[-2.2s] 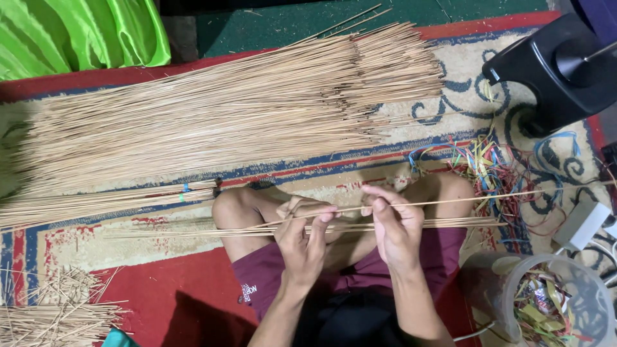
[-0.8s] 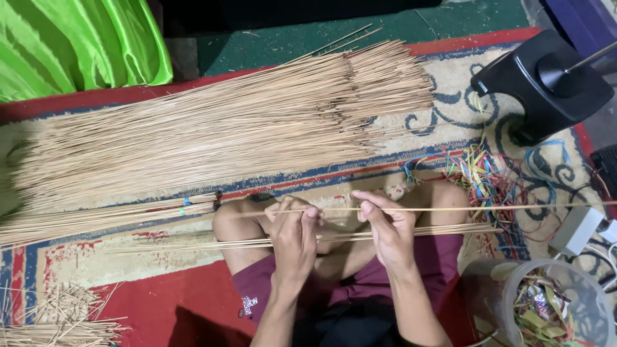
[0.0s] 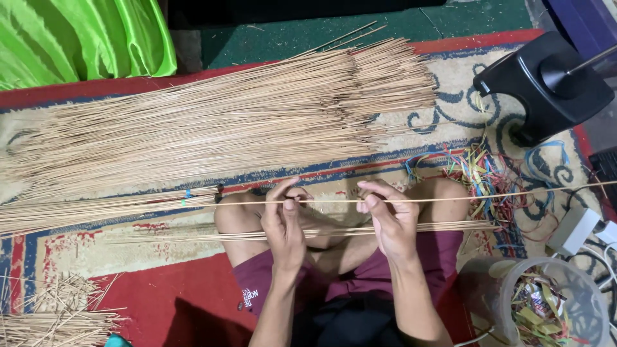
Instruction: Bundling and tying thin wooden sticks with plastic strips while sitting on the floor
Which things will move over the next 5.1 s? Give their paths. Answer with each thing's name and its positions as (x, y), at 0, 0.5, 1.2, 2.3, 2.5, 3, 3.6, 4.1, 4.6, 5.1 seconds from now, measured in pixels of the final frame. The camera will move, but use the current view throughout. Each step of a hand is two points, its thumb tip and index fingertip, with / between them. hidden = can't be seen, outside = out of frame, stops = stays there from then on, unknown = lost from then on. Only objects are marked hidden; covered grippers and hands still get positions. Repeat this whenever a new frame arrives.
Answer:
thin wooden stick: (357, 200) (345, 203) (345, 198) (331, 200) (329, 198) (285, 198) (270, 200) (262, 204) (234, 213) (239, 210)
left hand: (287, 199)/(302, 184) (305, 201)/(321, 201) (299, 197)/(316, 207) (314, 198)/(325, 199) (304, 196)/(315, 198) (303, 192)/(312, 199) (294, 195)/(306, 198) (297, 202)/(309, 206) (301, 202)/(309, 202) (302, 200)/(314, 207)
right hand: (367, 197)/(361, 183) (375, 197)/(371, 178) (369, 192)/(362, 182) (373, 196)/(363, 182) (370, 191)/(362, 180) (361, 199)/(354, 196) (409, 187)/(387, 195) (362, 204)/(356, 205) (376, 197)/(368, 198) (364, 201)/(362, 202)

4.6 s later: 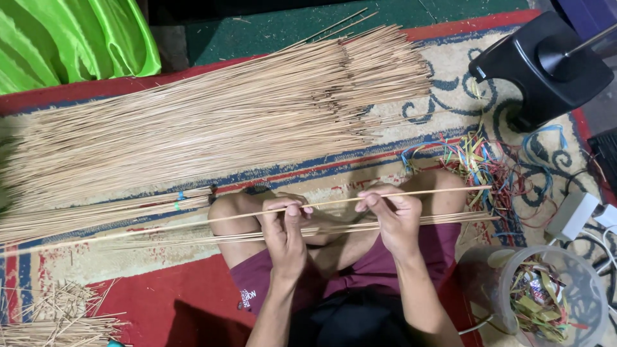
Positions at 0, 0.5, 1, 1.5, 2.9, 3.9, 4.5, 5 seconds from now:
thin wooden stick: (222, 219) (225, 216) (228, 218) (223, 227) (243, 237) (204, 219) (185, 211) (178, 237)
left hand: (291, 205)/(299, 203) (291, 203)/(304, 208) (307, 204)/(321, 201) (320, 202)/(336, 201) (321, 219)/(344, 215) (309, 205)/(325, 207) (293, 205)/(314, 209) (320, 209)/(333, 208)
right hand: (368, 195)/(360, 196) (355, 200)/(353, 201) (352, 204)/(348, 205) (370, 192)/(360, 199) (377, 204)/(367, 213) (370, 210)/(364, 206) (358, 209)/(350, 206) (380, 199)/(366, 201)

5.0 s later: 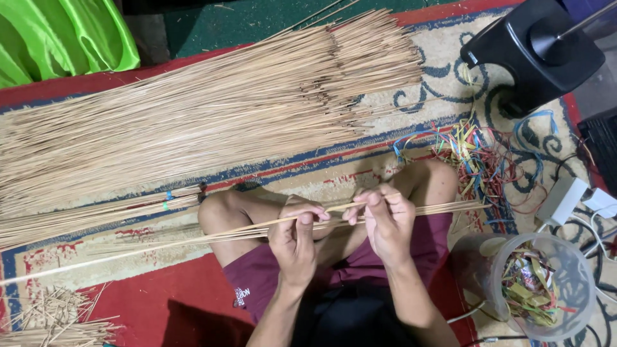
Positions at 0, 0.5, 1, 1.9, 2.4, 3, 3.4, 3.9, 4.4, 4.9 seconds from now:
thin wooden stick: (159, 249) (151, 215) (150, 281) (143, 239) (143, 251) (131, 233) (137, 237) (129, 230) (160, 219) (223, 213)
left hand: (307, 213)/(321, 211) (283, 205)/(301, 210) (315, 223)/(331, 223) (304, 212)/(321, 214) (319, 214)/(336, 215) (291, 205)/(306, 208) (331, 206)/(332, 206) (308, 200)/(312, 200) (284, 203)/(290, 198) (191, 216)/(168, 222)
right hand: (370, 198)/(356, 200) (354, 211)/(345, 208) (394, 179)/(370, 206) (337, 221)/(331, 222) (346, 208)/(338, 206) (376, 195)/(359, 201) (372, 197)/(365, 220) (380, 190)/(376, 206) (364, 203)/(355, 200) (392, 202)/(390, 199)

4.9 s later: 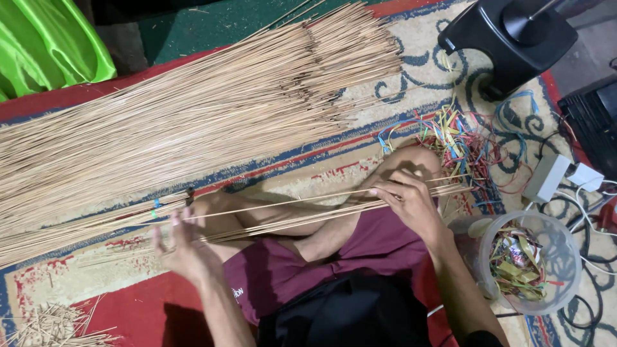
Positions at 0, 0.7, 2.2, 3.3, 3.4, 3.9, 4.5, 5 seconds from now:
thin wooden stick: (207, 215) (197, 229) hidden hidden hidden hidden hidden hidden
left hand: (177, 221)/(154, 228) (301, 228)/(292, 221) (292, 218)/(295, 214) (292, 219)/(295, 215) (292, 219)/(295, 216) (293, 220)/(296, 215) (260, 191)/(258, 182) (230, 162)/(231, 160)
right hand: (375, 192)/(373, 189) (368, 200)/(367, 196) (356, 203)/(350, 198) (353, 203)/(348, 199) (354, 203)/(350, 200) (345, 215)/(339, 205) (318, 159)/(314, 153) (306, 129)/(302, 126)

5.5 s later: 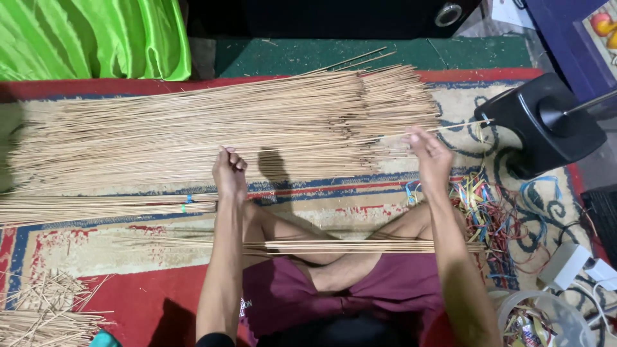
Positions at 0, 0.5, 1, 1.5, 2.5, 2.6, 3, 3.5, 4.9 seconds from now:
thin wooden stick: (333, 144) (441, 205) (465, 230) (464, 236) (472, 242) (471, 240) (474, 252) (467, 248) (461, 240)
left hand: (219, 148)/(232, 149) (239, 189)/(263, 190) (328, 213)/(345, 215) (343, 228)/(353, 221) (338, 247)/(352, 245) (341, 248)/(355, 245) (353, 244)/(362, 241) (335, 239)/(344, 238) (352, 239)/(359, 233)
right hand: (413, 139)/(411, 128) (481, 188)/(480, 183) (398, 209)/(390, 216) (394, 229)/(384, 229) (389, 239)/(393, 247) (388, 238)/(385, 243) (379, 240)/(377, 241) (404, 239)/(387, 233) (382, 228)/(367, 220)

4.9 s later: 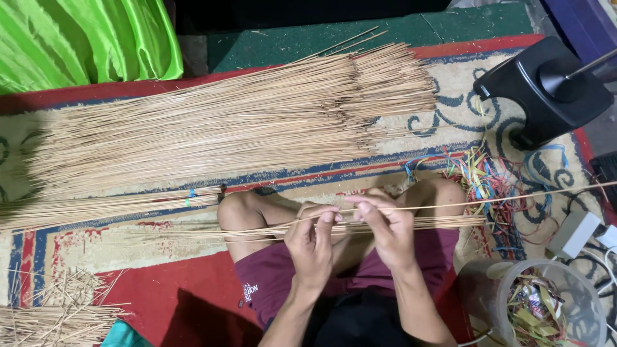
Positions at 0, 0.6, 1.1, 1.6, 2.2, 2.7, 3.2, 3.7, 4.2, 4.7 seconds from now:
thin wooden stick: (434, 206) (426, 209) (413, 203) (402, 205) (394, 199) (376, 196) (353, 188) (337, 191) (328, 194) (301, 190)
left hand: (331, 214)/(338, 208) (319, 215)/(335, 216) (304, 207)/(328, 212) (318, 205)/(339, 210) (319, 203)/(334, 204) (310, 194)/(329, 199) (322, 187)/(340, 192) (308, 185)/(322, 188) (318, 189)/(329, 191) (306, 184)/(318, 186)
right hand: (361, 203)/(348, 197) (354, 208)/(343, 195) (376, 202)/(366, 185) (360, 204)/(354, 188) (367, 196)/(359, 187) (374, 191)/(364, 181) (374, 183)/(372, 167) (370, 188)/(366, 173) (364, 191)/(363, 178) (376, 179)/(367, 166)

